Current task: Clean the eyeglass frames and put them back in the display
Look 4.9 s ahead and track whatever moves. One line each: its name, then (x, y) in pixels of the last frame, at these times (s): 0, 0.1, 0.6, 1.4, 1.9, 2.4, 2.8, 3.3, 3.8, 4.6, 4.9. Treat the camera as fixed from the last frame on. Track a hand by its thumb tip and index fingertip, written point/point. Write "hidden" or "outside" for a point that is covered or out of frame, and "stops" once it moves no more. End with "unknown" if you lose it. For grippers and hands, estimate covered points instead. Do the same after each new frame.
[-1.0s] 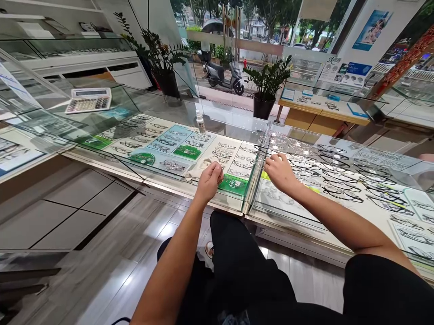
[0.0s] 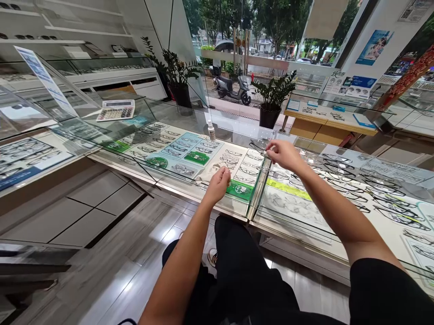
thin metal-rimmed eyeglasses: (260, 149) (248, 152) (231, 164) (230, 166) (234, 167) (237, 153) (238, 151) (259, 129) (266, 126) (234, 167) (234, 165)
small spray bottle: (211, 131) (211, 131) (211, 131) (211, 131) (211, 131) (211, 131) (211, 131) (211, 131) (211, 128) (192, 162) (204, 165)
left hand: (234, 169)/(228, 179) (231, 165)/(225, 177) (231, 167)/(228, 172) (228, 166)/(227, 171) (212, 154)/(209, 162) unknown
right hand: (268, 153)/(265, 154) (257, 156)/(254, 155) (235, 170)/(230, 167) (230, 167)/(232, 170) (237, 166)/(239, 170) (238, 154)/(242, 156) (241, 150)/(244, 152) (260, 130)/(259, 132) (266, 126)/(265, 130) (227, 170)/(232, 172) (228, 167)/(233, 169)

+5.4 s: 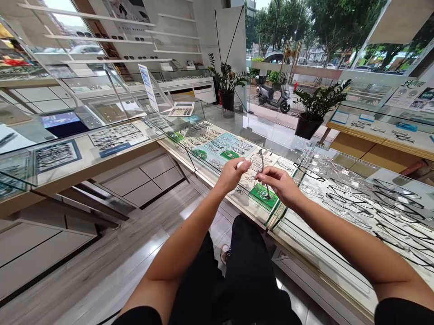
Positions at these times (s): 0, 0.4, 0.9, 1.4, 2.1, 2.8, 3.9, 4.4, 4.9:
thin metal-rimmed eyeglasses: (263, 173) (270, 167) (271, 167) (272, 166) (273, 165) (263, 162) (258, 159) (269, 147) (265, 149)
small spray bottle: (243, 166) (251, 176) (259, 181) (228, 148) stops
beige cleaning cloth: hidden hidden hidden hidden hidden (214, 180) (238, 185) (260, 180) (253, 194)
left hand: (251, 159)/(244, 172) (259, 172)/(247, 180) (265, 178)/(253, 182) (229, 153)/(227, 149) (229, 162)/(224, 159) (218, 150)/(216, 156) (247, 150)/(229, 165) (251, 174)/(246, 186) (262, 178)/(249, 177)
right hand: (258, 176)/(260, 179) (265, 169)/(267, 172) (267, 166)/(269, 170) (269, 165)/(270, 167) (269, 165)/(271, 167) (259, 162)/(264, 164) (250, 163)/(253, 167) (259, 154)/(262, 159) (258, 160)/(261, 164)

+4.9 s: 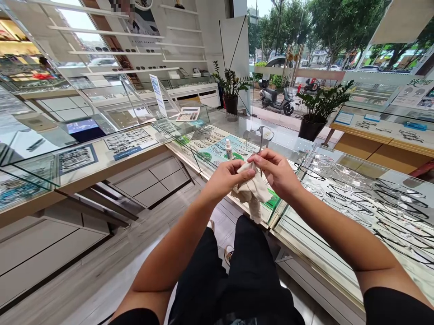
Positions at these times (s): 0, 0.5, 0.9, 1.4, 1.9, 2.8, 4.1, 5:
thin metal-rimmed eyeglasses: (262, 147) (257, 150) (256, 153) (251, 155) (250, 155) (244, 165) (241, 161) (238, 163)
beige cleaning cloth: (252, 190) (252, 185) (248, 182) (246, 182) (235, 186) (226, 180) (227, 175) (236, 178)
left hand: (259, 174)/(249, 174) (261, 180)/(259, 173) (254, 163)/(255, 168) (252, 173)/(251, 169) (230, 157)/(235, 169) (229, 149)/(238, 160) (230, 149)/(223, 157) (240, 152)/(229, 152)
right hand: (254, 157)/(258, 162) (254, 156)/(256, 161) (252, 159)/(253, 164) (247, 163)/(248, 167) (249, 164)/(251, 169) (244, 174)/(247, 177) (243, 172)/(248, 174) (242, 170)/(246, 172)

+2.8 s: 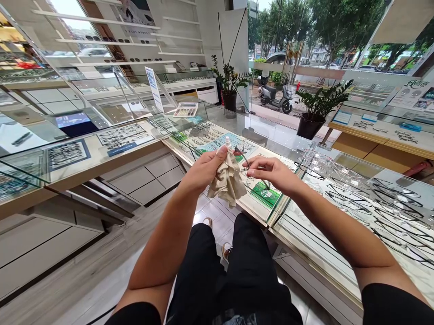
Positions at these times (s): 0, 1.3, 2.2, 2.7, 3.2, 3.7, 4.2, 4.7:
thin metal-rimmed eyeglasses: (247, 164) (243, 160) (240, 162) (243, 165) (244, 164) (244, 165) (242, 176) (246, 164)
beige cleaning cloth: (227, 179) (229, 174) (238, 177) (243, 178) (242, 177) (243, 176) (240, 191) (244, 179)
left hand: (232, 147)/(240, 158) (233, 148)/(225, 155) (243, 151)/(231, 150) (248, 165)/(246, 160) (245, 159)/(241, 159) (247, 166)/(242, 159) (243, 153)/(236, 169) (253, 164)/(243, 160)
right hand: (247, 173)/(249, 176) (246, 171)/(250, 173) (245, 169)/(248, 171) (246, 172)/(252, 176) (248, 167)/(253, 171) (247, 172)/(252, 177) (239, 187)/(245, 186) (247, 172)/(253, 178)

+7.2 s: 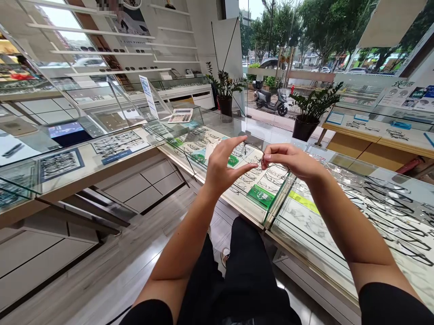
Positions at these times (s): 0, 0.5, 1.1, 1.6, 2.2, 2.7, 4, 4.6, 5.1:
thin metal-rimmed eyeglasses: (255, 152) (253, 133) (247, 131) (242, 139) (247, 142) (246, 143) (237, 138) (241, 143) (242, 142)
left hand: (259, 166)/(248, 138) (246, 141)/(220, 119) (241, 140)/(216, 117) (234, 148)/(211, 126) (242, 152)/(215, 126) (244, 153)/(215, 126) (233, 149)/(203, 128) (235, 154)/(206, 133) (236, 154)/(209, 130)
right hand: (262, 157)/(265, 165) (279, 142)/(293, 120) (272, 146)/(280, 127) (271, 151)/(274, 133) (271, 153)/(275, 139) (269, 154)/(274, 142) (265, 154)/(266, 125) (274, 137)/(273, 135) (274, 138)/(276, 136)

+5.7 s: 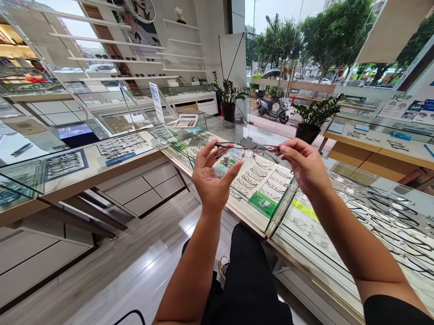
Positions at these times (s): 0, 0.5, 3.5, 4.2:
thin metal-rimmed eyeglasses: (248, 152) (250, 163) hidden hidden
black-rimmed eyeglasses: hidden hidden (296, 162) (266, 175)
left hand: (243, 162)/(218, 140) (238, 161)/(247, 160) (211, 221)/(209, 222) (257, 165)/(253, 172)
right hand: (279, 148)/(278, 149) (257, 175)/(254, 164) (305, 167)/(301, 167) (271, 182)/(265, 175)

